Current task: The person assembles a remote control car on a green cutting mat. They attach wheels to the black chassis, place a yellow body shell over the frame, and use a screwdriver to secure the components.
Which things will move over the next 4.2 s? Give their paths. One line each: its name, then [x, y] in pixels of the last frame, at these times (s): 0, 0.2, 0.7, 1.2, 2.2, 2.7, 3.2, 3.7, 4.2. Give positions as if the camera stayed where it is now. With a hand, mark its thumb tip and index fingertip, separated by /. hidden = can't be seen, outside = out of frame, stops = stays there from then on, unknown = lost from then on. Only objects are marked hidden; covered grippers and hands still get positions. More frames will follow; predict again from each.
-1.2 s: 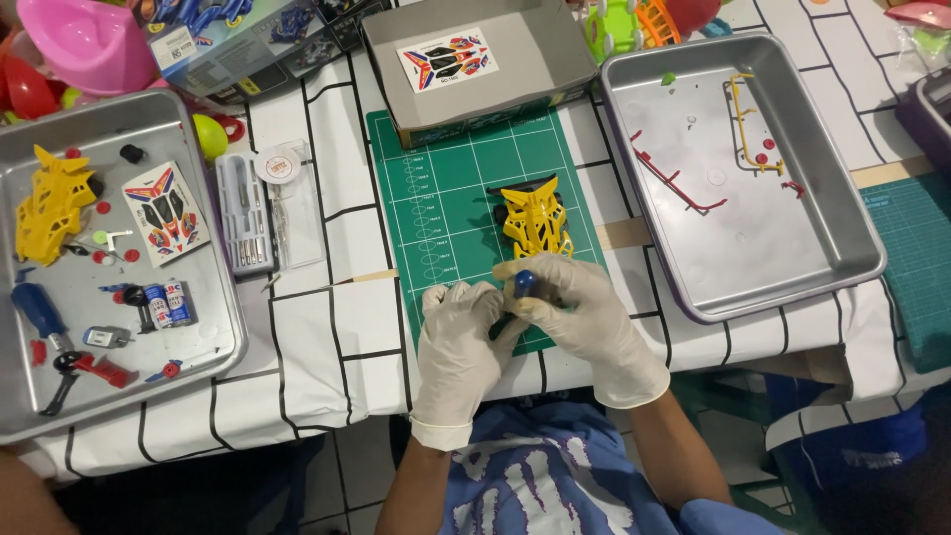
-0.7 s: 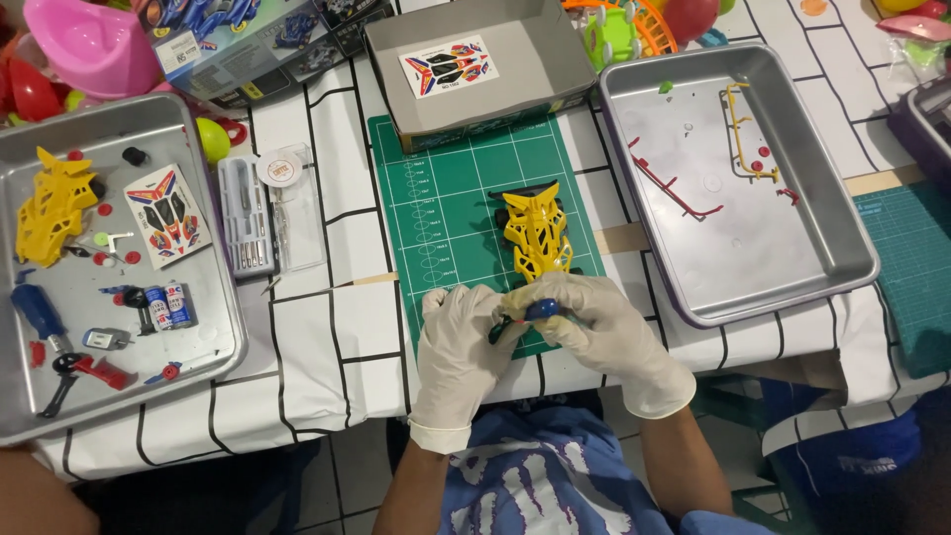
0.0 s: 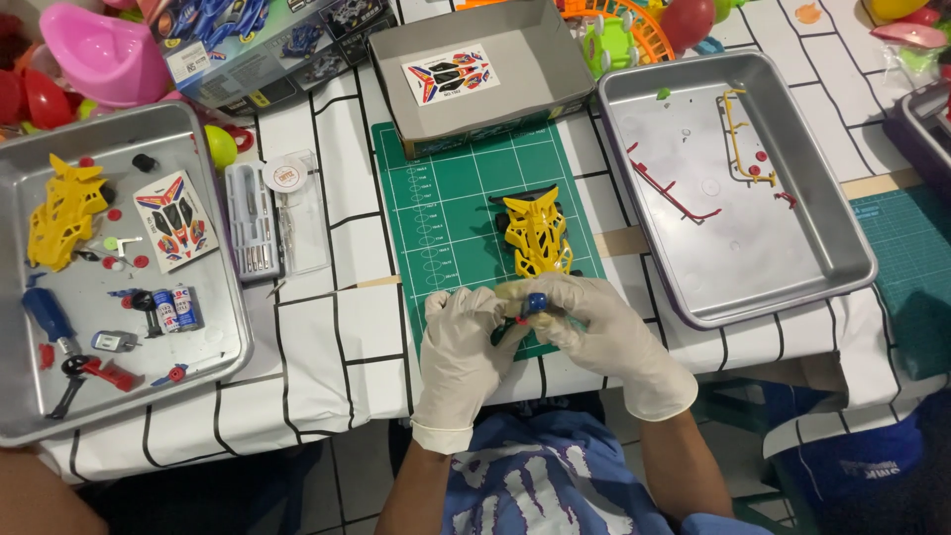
yellow toy car with black chassis: [536, 241] [536, 241] [535, 240] [540, 250] [559, 231] [505, 283] [504, 281] [494, 278] [491, 279]
blue-handled screwdriver: [533, 305] [538, 302] [536, 299] [700, 283] [705, 266] stops
small red roller wheel: [761, 156] [761, 156] [761, 156] [761, 156] [761, 156] [706, 195] [640, 240] [560, 296] [549, 297]
left hand: [527, 326]/[497, 329] [530, 320]/[503, 328] [531, 326]/[506, 325] [533, 338]/[515, 315] [565, 285]/[545, 179] [503, 339]/[504, 237] [521, 326]/[476, 243] [530, 324]/[467, 262] [512, 312]/[463, 256]
right hand: [526, 319]/[505, 301] [523, 325]/[515, 300] [513, 321]/[509, 292] [632, 279]/[665, 264] [785, 187]/[783, 167] [786, 165]/[756, 156] [802, 137]/[774, 127] [562, 306]/[554, 286] [553, 308]/[547, 287]

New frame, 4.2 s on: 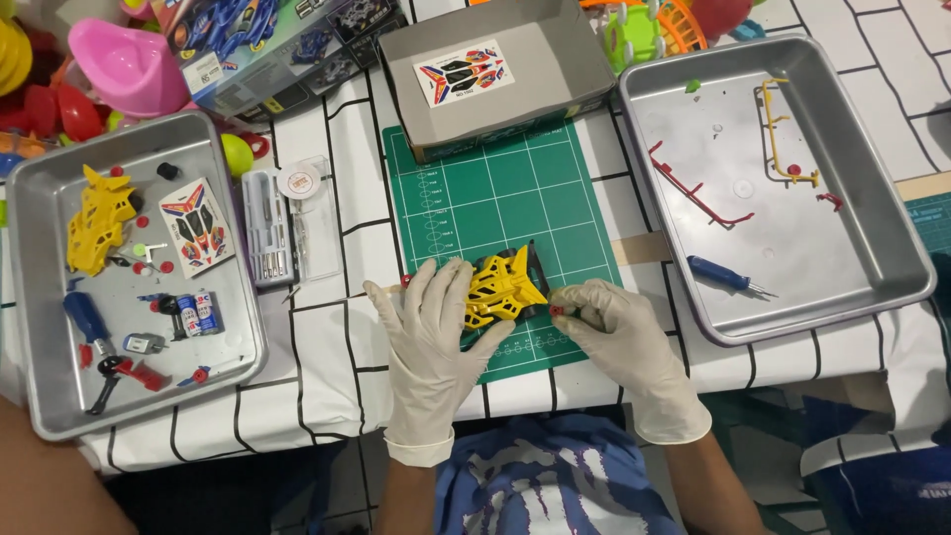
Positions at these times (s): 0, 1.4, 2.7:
right hand: [560, 321]/[554, 299] [557, 324]/[559, 304] [743, 133]/[722, 109]

